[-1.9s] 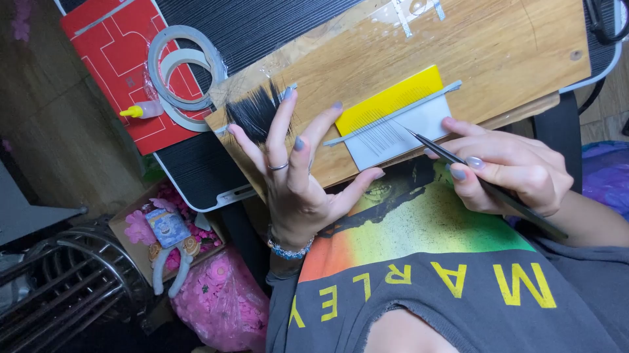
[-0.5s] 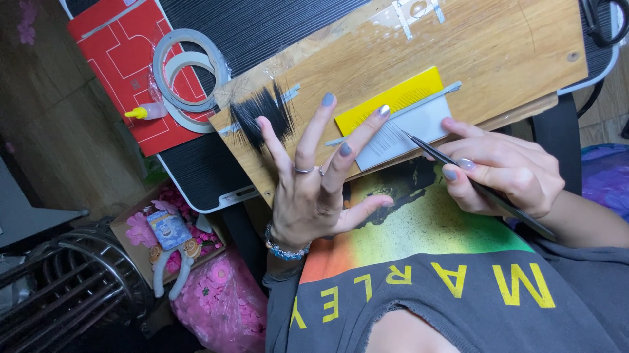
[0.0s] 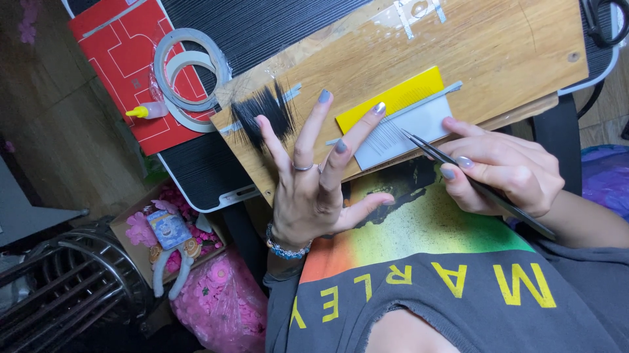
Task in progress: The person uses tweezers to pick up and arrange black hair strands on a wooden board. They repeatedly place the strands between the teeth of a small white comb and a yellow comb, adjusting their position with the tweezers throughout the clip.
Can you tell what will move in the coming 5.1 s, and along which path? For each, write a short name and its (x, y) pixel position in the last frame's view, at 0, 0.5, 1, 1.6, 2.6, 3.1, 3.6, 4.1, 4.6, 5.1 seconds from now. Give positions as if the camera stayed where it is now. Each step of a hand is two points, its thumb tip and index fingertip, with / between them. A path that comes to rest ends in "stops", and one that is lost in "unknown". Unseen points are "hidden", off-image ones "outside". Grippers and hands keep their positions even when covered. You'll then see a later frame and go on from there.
black tweezers: (477, 183) (476, 183) (482, 182) (486, 171) (469, 173) stops
left hand: (402, 201)/(349, 149) (407, 203)/(359, 151) (402, 209)/(341, 157) (379, 193)/(286, 182) (390, 179)/(323, 145) (391, 181)/(323, 148) stops
right hand: (449, 168)/(468, 163) (447, 165)/(467, 164) (453, 166)/(471, 157) (457, 165)/(475, 153) (434, 158)/(455, 155) stops

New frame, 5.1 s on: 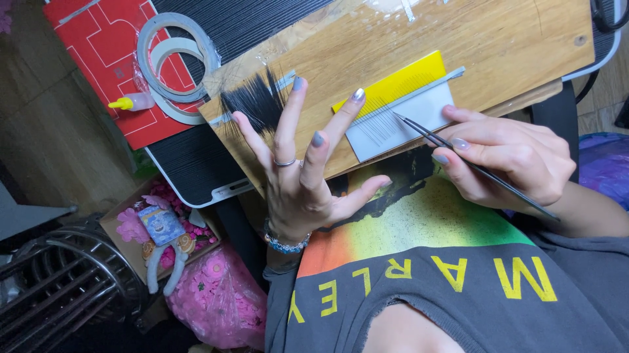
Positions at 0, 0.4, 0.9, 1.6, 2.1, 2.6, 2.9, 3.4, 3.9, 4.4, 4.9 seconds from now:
black tweezers: (475, 167) (479, 167) (478, 167) (483, 168) (483, 168) (484, 168) (483, 168) (483, 168) (493, 167) (396, 198) (354, 170)
left hand: (395, 176)/(327, 138) (395, 176)/(326, 138) (397, 174)/(327, 139) (399, 174)/(330, 140) (402, 173)/(336, 139) (406, 177)/(346, 140) (405, 180)/(353, 142) (407, 186)/(365, 141) (391, 197)/(292, 182) (276, 227)/(230, 225) (283, 206)/(242, 199)
right hand: (439, 144)/(459, 147) (444, 147)/(467, 149) (444, 148)/(462, 150) (448, 150)/(464, 148) (447, 149)/(466, 148) (445, 148)/(464, 148) (444, 147)/(464, 148) (444, 148)/(464, 148) (453, 150)/(478, 142) (360, 192)/(378, 176) (328, 155)/(338, 152)

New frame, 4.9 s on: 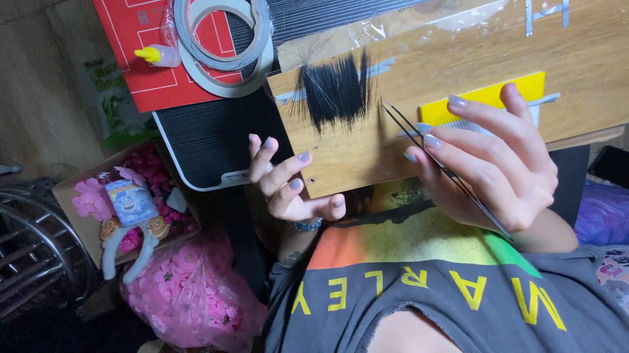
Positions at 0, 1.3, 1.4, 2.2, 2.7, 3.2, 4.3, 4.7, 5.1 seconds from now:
black tweezers: (446, 171) (443, 189) (443, 187) (475, 191) (515, 157) (521, 152) (521, 153) (544, 164) (483, 175)
left hand: (336, 199)/(298, 185) (336, 194)/(290, 169) (334, 194)/(291, 169) (335, 193)/(291, 167) (339, 194)/(295, 166) (340, 194)/(294, 166) (459, 225)/(464, 62) (455, 222)/(454, 59) (421, 231)/(388, 74)
right hand: (415, 150)/(431, 149) (412, 172)/(426, 171) (414, 172)/(430, 169) (446, 167)/(460, 175) (484, 134)/(501, 131) (487, 128)/(513, 132) (487, 129)/(507, 133) (513, 143)/(544, 143) (441, 151)/(463, 149)

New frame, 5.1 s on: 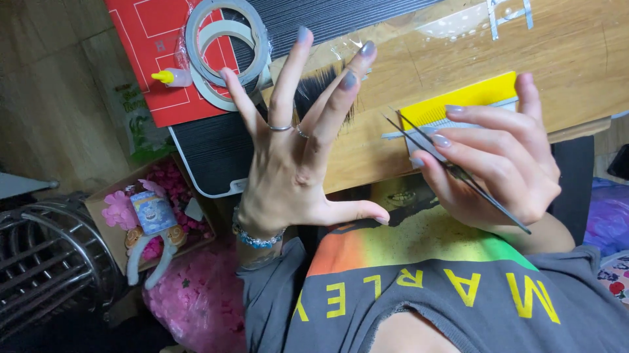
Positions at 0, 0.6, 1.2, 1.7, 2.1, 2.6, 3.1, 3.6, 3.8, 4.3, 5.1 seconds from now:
black tweezers: (458, 173) (424, 169) (428, 167) (420, 163) (434, 165) (416, 163) (450, 172) (416, 167) (411, 167) (404, 166) (448, 165)
single black hair strand: hidden hidden hidden hidden hidden hidden hidden hidden (348, 92) (347, 93) (383, 84)
left hand: (403, 226)/(354, 86) (404, 226)/(360, 107) (398, 218)/(351, 102) (396, 218)/(349, 103) (397, 218)/(349, 98) (397, 215)/(348, 101) (394, 219)/(341, 106) (392, 219)/(337, 107) (391, 221)/(337, 107) (391, 221)/(338, 109) (395, 221)/(342, 105)
right hand: (419, 152)/(438, 149) (394, 144)/(405, 148) (396, 148)/(409, 147) (390, 140)/(399, 145) (403, 143)/(414, 148) (389, 141)/(398, 146) (419, 165)/(435, 158) (396, 150)/(400, 148) (391, 149)/(395, 146) (393, 154)/(389, 152) (435, 150)/(437, 146)

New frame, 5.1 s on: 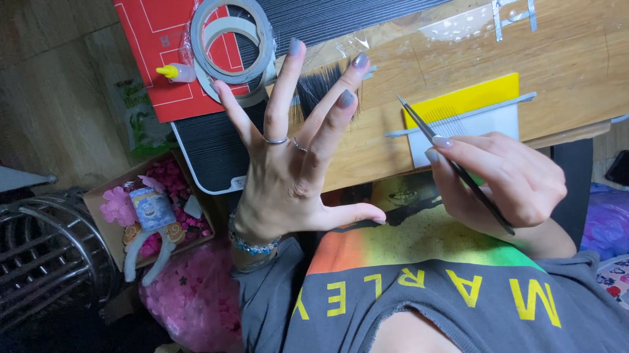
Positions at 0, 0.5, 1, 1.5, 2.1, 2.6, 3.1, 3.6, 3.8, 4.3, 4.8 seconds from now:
black tweezers: (455, 165) (486, 145) (481, 146) (482, 146) (477, 146) (491, 152) (585, 118) (583, 118) (595, 127) outside (596, 181)
single black hair strand: (393, 83) (428, 60) (425, 57) (424, 58) (424, 57) (432, 64) (531, 18) (527, 23) (534, 32) (544, 68) (487, 124)
left hand: (401, 220)/(354, 102) (408, 220)/(366, 99) (411, 217)/(373, 94) (412, 217)/(374, 95) (412, 217)/(373, 95) (413, 217)/(375, 97) (413, 220)/(385, 101) (417, 222)/(386, 98) (415, 218)/(387, 97) (419, 220)/(397, 107) (462, 181)/(440, 132)
right hand: (442, 150)/(445, 146) (466, 126)/(475, 125) (462, 126)/(466, 124) (460, 121)/(470, 121) (466, 123)/(461, 131) (473, 127)/(473, 135) (562, 77)/(568, 101) (559, 78)/(565, 97) (565, 87)/(572, 105) (574, 129)/(596, 138) (557, 171)/(583, 174)

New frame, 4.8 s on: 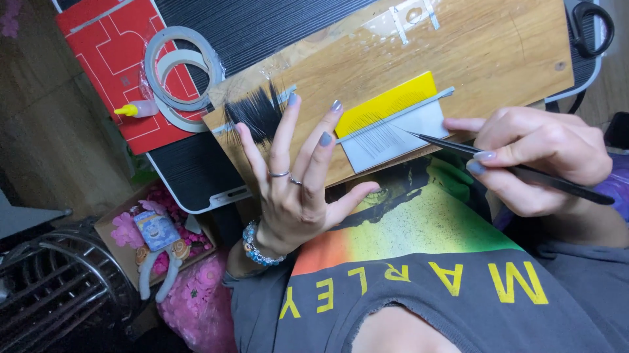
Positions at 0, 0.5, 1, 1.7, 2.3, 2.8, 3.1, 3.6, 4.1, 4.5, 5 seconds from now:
black tweezers: (506, 166) (483, 194) (482, 195) (481, 197) (481, 197) (492, 190) (505, 179) (475, 179) (499, 159) (485, 181) (477, 180)
left hand: (384, 179)/(331, 141) (388, 168)/(340, 138) (387, 168)/(340, 140) (388, 170)/(340, 141) (406, 203)/(380, 154) (406, 216)/(387, 158) (410, 219)/(361, 160) (410, 210)/(360, 154) (411, 209)/(361, 155) (405, 210)/(359, 154) (410, 208)/(362, 155)
right hand: (472, 159)/(493, 160) (461, 185)/(470, 184) (458, 189)/(468, 186) (457, 193)/(463, 188) (455, 190)/(461, 186) (464, 184)/(478, 178) (481, 173)/(496, 156) (447, 171)/(453, 165) (477, 159)/(490, 140) (455, 170)/(462, 154) (445, 169)/(455, 155)

